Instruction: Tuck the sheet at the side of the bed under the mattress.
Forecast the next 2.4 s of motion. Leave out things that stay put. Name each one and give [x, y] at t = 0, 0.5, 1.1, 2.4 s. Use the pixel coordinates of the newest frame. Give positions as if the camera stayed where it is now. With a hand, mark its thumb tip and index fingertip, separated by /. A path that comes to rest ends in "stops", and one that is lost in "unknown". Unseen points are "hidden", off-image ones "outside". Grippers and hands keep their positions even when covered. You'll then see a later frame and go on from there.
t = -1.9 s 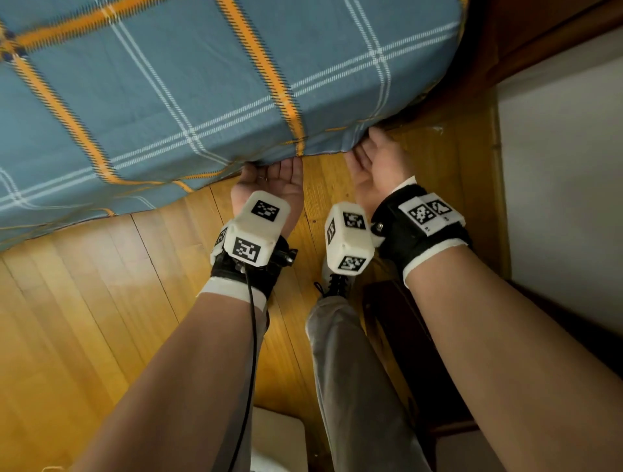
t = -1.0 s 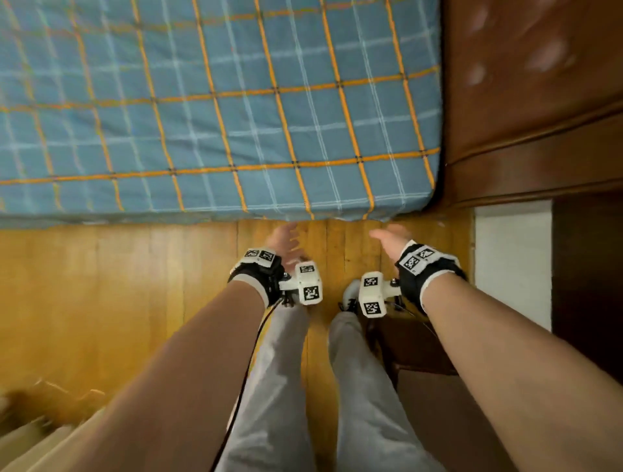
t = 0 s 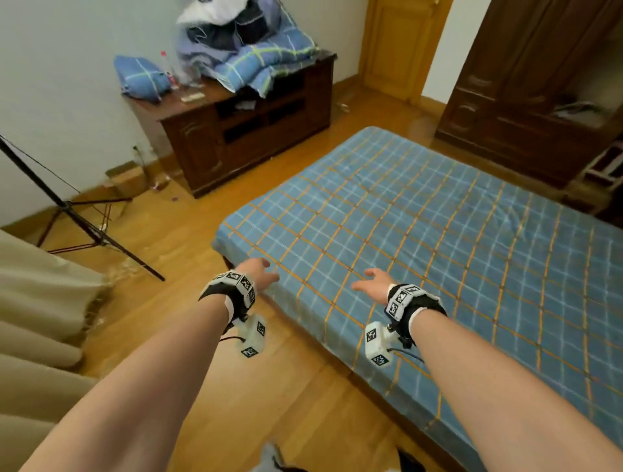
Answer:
blue plaid bed sheet: [438, 243] [438, 243] [438, 243] [258, 242]
left hand: [279, 274]/[268, 263] [184, 190]/[183, 183] [200, 190]/[209, 182] [228, 234]/[227, 236]
right hand: [352, 285]/[367, 273] [236, 195]/[251, 192] [227, 196]/[237, 202] [238, 256]/[236, 257]

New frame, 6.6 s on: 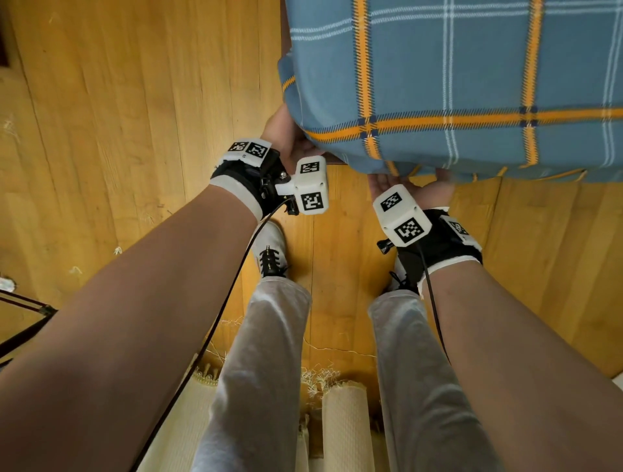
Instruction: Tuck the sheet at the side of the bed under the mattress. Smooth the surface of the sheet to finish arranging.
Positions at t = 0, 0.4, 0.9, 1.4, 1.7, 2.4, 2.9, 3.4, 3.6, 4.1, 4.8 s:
blue plaid bed sheet: [453, 88] [476, 73] hidden hidden hidden hidden hidden hidden hidden hidden hidden
left hand: [308, 103]/[323, 117] [296, 130]/[304, 137] unknown

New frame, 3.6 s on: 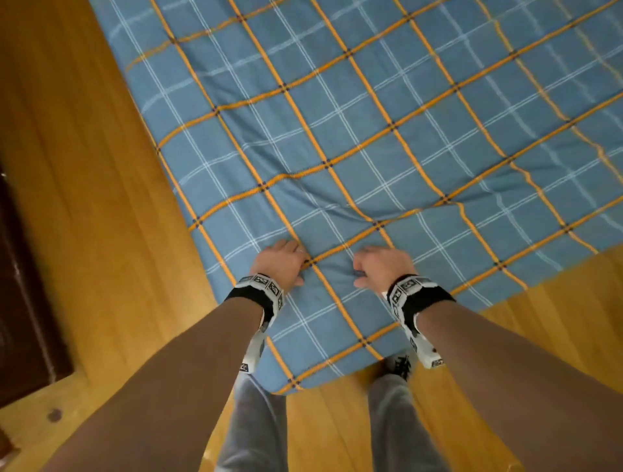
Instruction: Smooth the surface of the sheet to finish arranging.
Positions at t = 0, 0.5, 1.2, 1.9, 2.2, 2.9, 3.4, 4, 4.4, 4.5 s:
blue plaid bed sheet: [360, 146] [362, 177] [369, 336] [340, 340] [323, 363] [351, 338] [488, 268] outside outside outside
left hand: [302, 281]/[300, 256] [293, 306]/[289, 290] [278, 341]/[281, 340] [273, 367]/[251, 379] [258, 373]/[254, 391] [253, 366]/[248, 374] [439, 331]/[414, 310] [564, 274]/[543, 259] [621, 263]/outside outside
right hand: [356, 281]/[358, 268] [352, 305]/[356, 294] [371, 339]/[366, 331] [355, 365]/[357, 359] [352, 364]/[352, 361] [345, 380]/[349, 370] [495, 290]/[496, 316] [603, 257]/[579, 286] outside/[620, 252] outside

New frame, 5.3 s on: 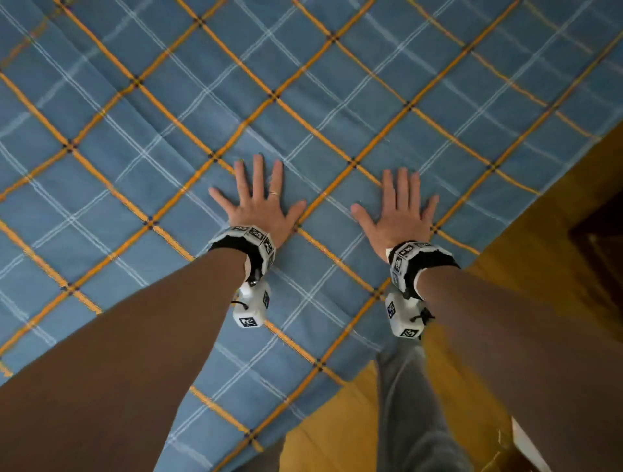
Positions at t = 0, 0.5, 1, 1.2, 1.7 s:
blue plaid bed sheet: [273, 170] [444, 36] outside outside outside
left hand: [305, 200]/[278, 163] [550, 85]/[519, 38] outside outside outside
right hand: [356, 207]/[383, 174] [573, 83]/[609, 71] [594, 5]/outside outside outside

